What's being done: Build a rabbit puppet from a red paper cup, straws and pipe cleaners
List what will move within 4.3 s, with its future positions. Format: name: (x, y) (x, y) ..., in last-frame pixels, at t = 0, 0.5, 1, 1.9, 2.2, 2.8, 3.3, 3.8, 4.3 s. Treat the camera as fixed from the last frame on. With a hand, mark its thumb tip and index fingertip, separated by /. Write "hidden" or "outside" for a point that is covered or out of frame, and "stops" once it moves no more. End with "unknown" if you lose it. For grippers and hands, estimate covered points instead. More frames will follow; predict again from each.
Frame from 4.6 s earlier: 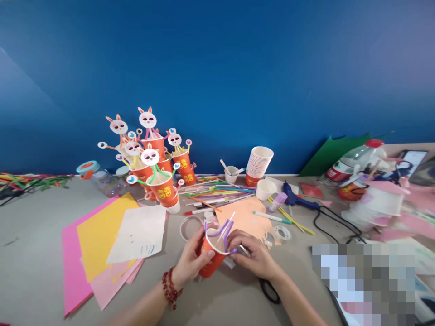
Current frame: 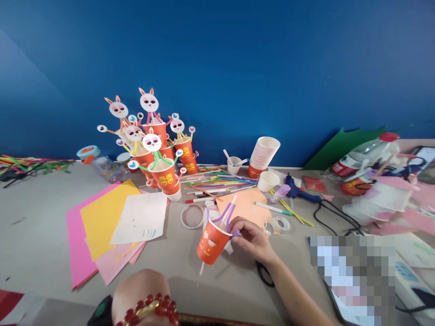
red paper cup with purple straws: (213, 242) (213, 242) (214, 241) (214, 236) (213, 235) (212, 236) (212, 237) (213, 235) (206, 229)
right hand: (234, 237)/(233, 236) (235, 238)/(234, 237) (236, 237)/(235, 236) (233, 242)/(232, 240) (233, 244)/(232, 238) (232, 244)/(231, 239) (231, 243)/(230, 241) (232, 239)/(232, 234) (236, 232)/(232, 223)

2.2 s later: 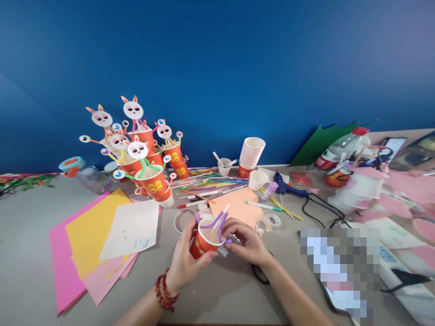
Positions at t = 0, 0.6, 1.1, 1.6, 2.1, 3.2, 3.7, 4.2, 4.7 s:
red paper cup with purple straws: (206, 239) (203, 240) (204, 239) (205, 239) (198, 234) (158, 237) (160, 240) (156, 247) (156, 247)
white paper scrap with cut-outs: (223, 251) (223, 251) (223, 251) (223, 251) (223, 251) (223, 251) (223, 251) (223, 251) (210, 228)
left hand: (212, 251)/(197, 218) (213, 250)/(198, 222) (210, 248)/(199, 223) (213, 248)/(200, 218) (202, 240)/(190, 213) (163, 238)/(153, 220) (160, 240)/(151, 221) (211, 276)/(219, 249) (203, 254)/(208, 240)
right hand: (225, 246)/(224, 240) (224, 246)/(223, 241) (223, 245)/(222, 243) (225, 241)/(224, 236) (228, 234)/(224, 225) (292, 208)/(290, 205) (255, 260)/(250, 254) (258, 248)/(252, 242) (226, 250)/(221, 246)

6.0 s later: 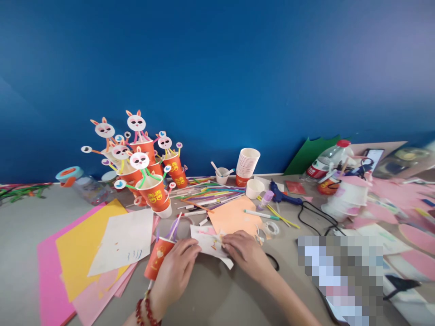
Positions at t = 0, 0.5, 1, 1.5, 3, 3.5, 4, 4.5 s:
white paper scrap with cut-outs: (209, 244) (203, 241) (185, 226) (219, 254) (215, 260) (215, 260) (216, 261) (222, 254)
short white paper cup: (255, 188) (255, 188) (255, 188) (255, 188) (252, 189) (219, 216) (195, 254) (202, 259)
left hand: (193, 254)/(204, 250) (186, 254)/(196, 252) (161, 253)/(173, 243) (200, 280)/(209, 273) (193, 288)/(204, 281) (191, 279)/(197, 259) (198, 265)/(190, 234) (205, 273)/(199, 238)
right hand: (227, 245)/(221, 245) (229, 246)/(215, 239) (226, 247)/(217, 243) (239, 252)/(237, 240) (252, 191)/(256, 199) (236, 226)/(227, 227) (225, 259)/(216, 253) (232, 289)/(223, 269)

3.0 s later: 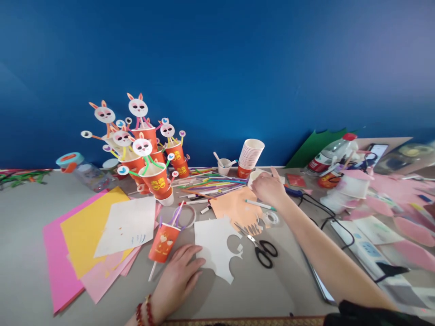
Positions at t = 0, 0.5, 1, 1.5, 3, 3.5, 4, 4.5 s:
white paper scrap with cut-outs: (217, 244) (217, 244) (218, 246) (223, 236) stops
short white paper cup: (255, 180) (224, 204) (198, 239) (205, 244) (226, 262) (221, 265) (219, 264) (226, 268)
left hand: (195, 270)/(206, 263) (194, 262)/(199, 244) (200, 249)/(193, 220) (207, 256)/(201, 225) (218, 274)/(222, 242) (216, 274)/(223, 241) (225, 286)/(232, 244) (229, 288)/(232, 247)
right hand: (255, 182)/(258, 189) (241, 213)/(231, 214) (228, 244)/(219, 238) (231, 271)/(224, 253) (239, 277)/(233, 241) (231, 279)/(225, 280) (231, 278)/(226, 281) (250, 228)/(243, 225)

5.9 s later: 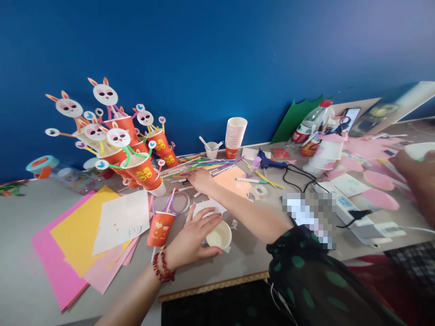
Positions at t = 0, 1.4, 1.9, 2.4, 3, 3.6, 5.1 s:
black pen: hidden (214, 172) (211, 172) (211, 173) (221, 173) (212, 192) (230, 219)
right hand: (188, 184)/(188, 178) (207, 169)/(210, 177) (207, 174)/(209, 179) (208, 172)/(205, 175) (215, 171)/(214, 176) (216, 201)/(198, 181) (227, 222)/(225, 221)

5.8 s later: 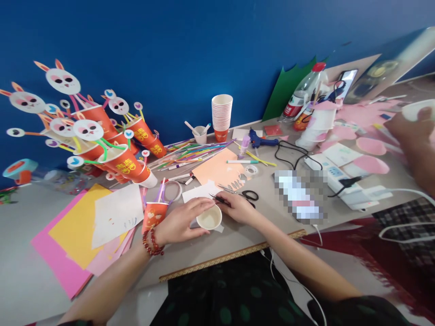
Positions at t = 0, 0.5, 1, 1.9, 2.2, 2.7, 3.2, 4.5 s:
black pen: (221, 201) (221, 201) (222, 201) (265, 200) (238, 248) (216, 250) (214, 249) (236, 230)
right hand: (218, 204)/(215, 203) (217, 204)/(216, 204) (217, 202)/(216, 205) (255, 209)/(246, 203) (230, 243)/(223, 242) (215, 245)/(206, 245) (216, 245)/(210, 248) (227, 226)/(225, 231)

